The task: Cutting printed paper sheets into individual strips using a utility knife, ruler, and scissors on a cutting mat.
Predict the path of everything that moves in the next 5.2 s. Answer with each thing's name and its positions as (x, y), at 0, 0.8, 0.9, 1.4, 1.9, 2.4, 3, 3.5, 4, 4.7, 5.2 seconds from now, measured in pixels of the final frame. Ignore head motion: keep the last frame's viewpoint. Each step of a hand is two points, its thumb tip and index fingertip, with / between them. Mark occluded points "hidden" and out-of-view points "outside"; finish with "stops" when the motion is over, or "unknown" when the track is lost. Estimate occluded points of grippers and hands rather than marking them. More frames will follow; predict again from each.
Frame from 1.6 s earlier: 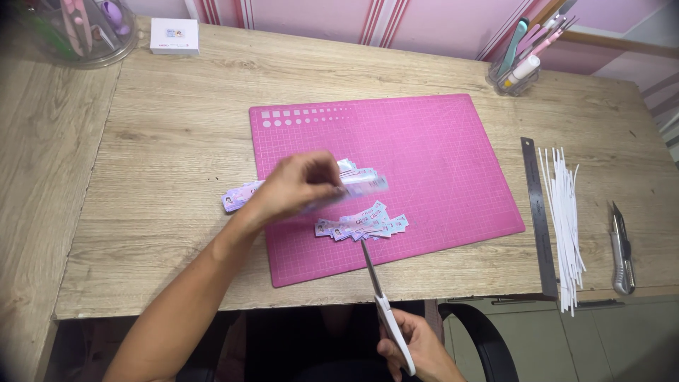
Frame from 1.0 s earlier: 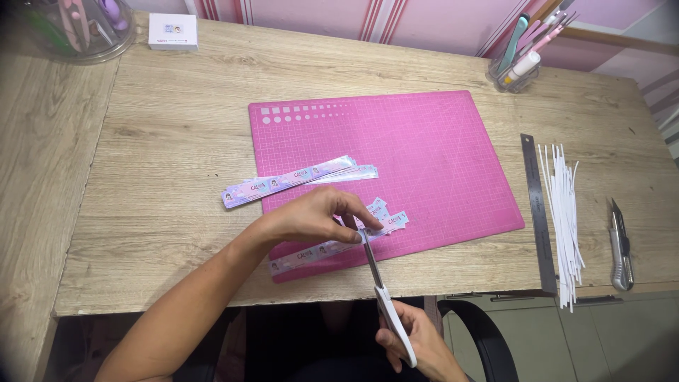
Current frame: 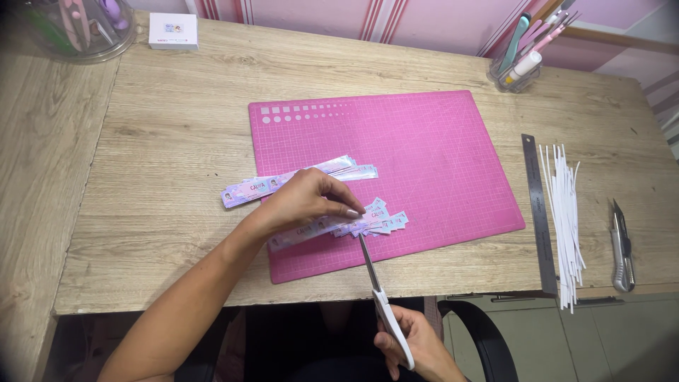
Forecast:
pastel printed label strip: (316, 228) (355, 232) (356, 236) (356, 240) (324, 231) hidden hidden hidden hidden hidden hidden
pastel printed label strip: (286, 180) (286, 180) (286, 180) (286, 180) (286, 180) (314, 169) (319, 170) (332, 213) (335, 244) (335, 243) (302, 228)
left hand: (356, 217)/(363, 211) (344, 232)/(375, 228) (346, 237)/(377, 230) (348, 240)/(378, 234) (336, 220)/(347, 209) (320, 172)/(319, 162) (322, 173)/(316, 166) (350, 206)/(365, 201) (358, 244)/(381, 231) (354, 241)/(379, 231) (345, 217)/(348, 210)

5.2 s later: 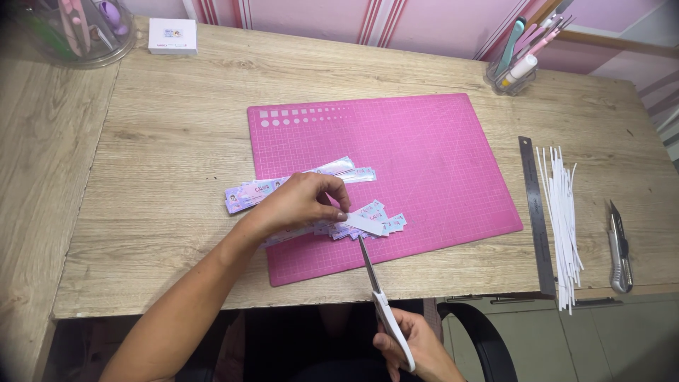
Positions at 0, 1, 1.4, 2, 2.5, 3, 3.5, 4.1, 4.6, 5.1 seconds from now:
pastel printed label strip: (301, 230) hidden hidden hidden (292, 275) (300, 263) (343, 236) (355, 240) stops
left hand: (343, 219)/(347, 212) (351, 231)/(343, 226) (345, 225)/(341, 222) (358, 247)/(345, 225) (360, 251)/(353, 227) (350, 220)/(354, 218) (358, 222)/(369, 187) (358, 245)/(372, 234) (349, 249)/(377, 240) (349, 248)/(377, 238)

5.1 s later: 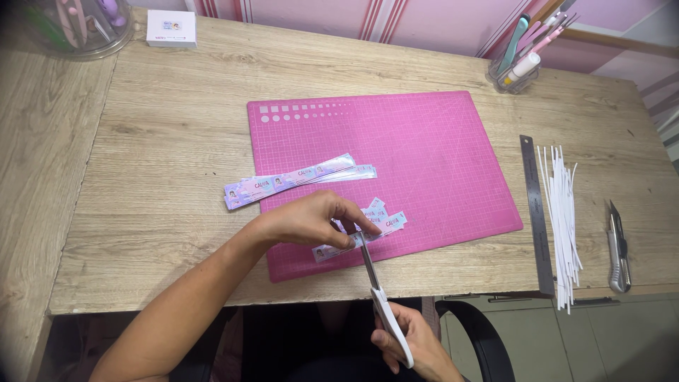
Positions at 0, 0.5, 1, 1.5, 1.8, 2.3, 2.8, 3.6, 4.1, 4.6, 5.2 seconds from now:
pastel printed label strip: (356, 240) (356, 238) (348, 227) (351, 224) (351, 224) (351, 224) hidden hidden hidden hidden hidden
pastel printed label strip: (290, 178) (290, 178) (290, 178) (318, 166) (324, 168) (344, 182) (334, 249) (310, 244) (309, 230) (337, 231) (356, 240)
left hand: (350, 245)/(378, 235) (350, 246)/(376, 235) (363, 220)/(359, 204) (317, 172)/(314, 163) (323, 173)/(318, 166) (339, 191)/(341, 187) (351, 243)/(376, 234) (344, 227)/(366, 221) (356, 216)/(361, 209) (357, 228)/(364, 203) (351, 245)/(376, 231)

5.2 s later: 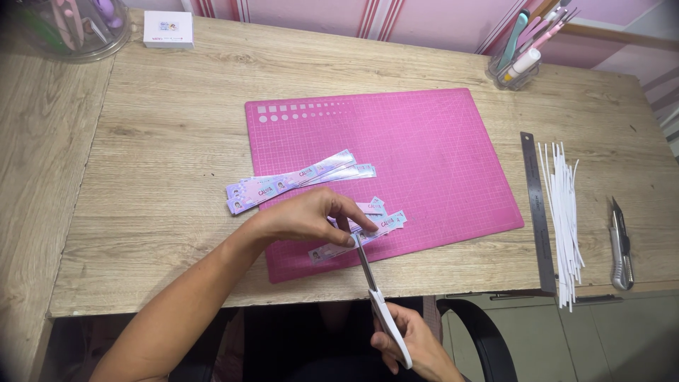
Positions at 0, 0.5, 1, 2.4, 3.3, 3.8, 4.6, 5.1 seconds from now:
pastel printed label strip: (354, 240) (331, 240) hidden hidden hidden hidden hidden hidden
pastel printed label strip: (293, 179) (293, 179) (319, 169) (335, 247) (315, 228) (351, 234) (353, 242) (317, 233)
left hand: (350, 245)/(374, 231) (344, 232)/(368, 221) (324, 172)/(319, 150) (354, 241)/(377, 228) (355, 214)/(362, 209) (357, 239)/(372, 224) (349, 250)/(374, 239) (333, 229)/(345, 210)

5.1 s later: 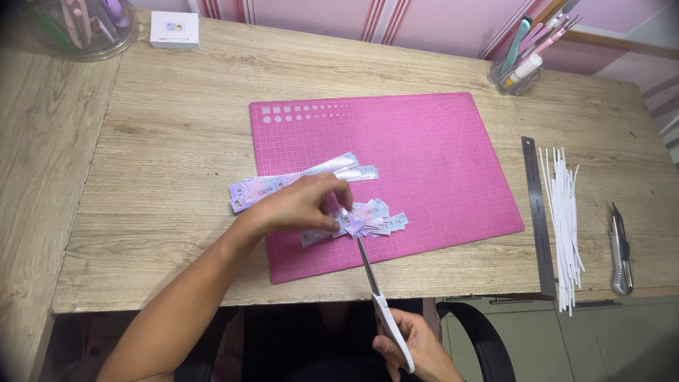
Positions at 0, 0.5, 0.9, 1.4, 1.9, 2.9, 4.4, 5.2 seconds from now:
pastel printed label strip: (293, 180) (321, 169) (324, 172) (317, 176) (321, 173) (331, 179) (327, 177) (322, 172)
left hand: (334, 231)/(346, 212) (320, 173)/(317, 162) (324, 178)/(325, 159) (322, 187)/(322, 161) (322, 185)/(323, 166) (325, 183)/(325, 177) (320, 189)/(320, 186) (310, 177)/(313, 168)

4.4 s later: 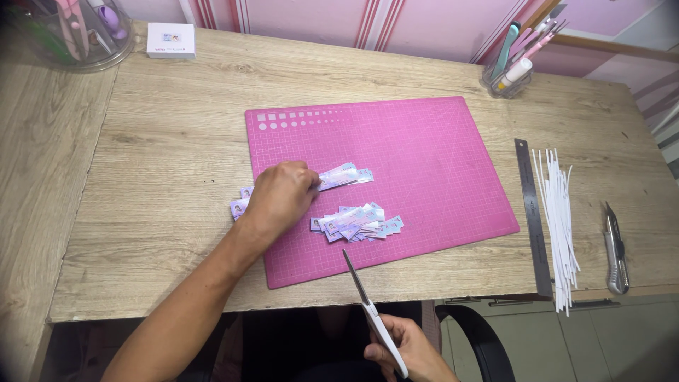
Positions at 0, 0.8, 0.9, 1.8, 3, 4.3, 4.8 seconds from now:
white-handled scissors: (369, 308) (370, 309) (370, 309) (379, 294) (377, 295) (378, 299) (379, 301)
pastel printed label strip: (324, 179) (319, 174) (318, 176) (331, 240) (332, 252) (332, 236) (349, 239)
left hand: (317, 191)/(317, 188) (307, 180)/(309, 171) (307, 180)/(310, 171) (353, 235)/(370, 222) (350, 245)/(372, 237) (343, 241)/(368, 205) (344, 250)/(369, 228)
right hand: (362, 352)/(382, 348) (361, 353)/(382, 350) (361, 354)/(382, 350) (375, 342)/(385, 338) (366, 336)/(388, 338) (372, 345)/(385, 344) (374, 348)/(382, 341)

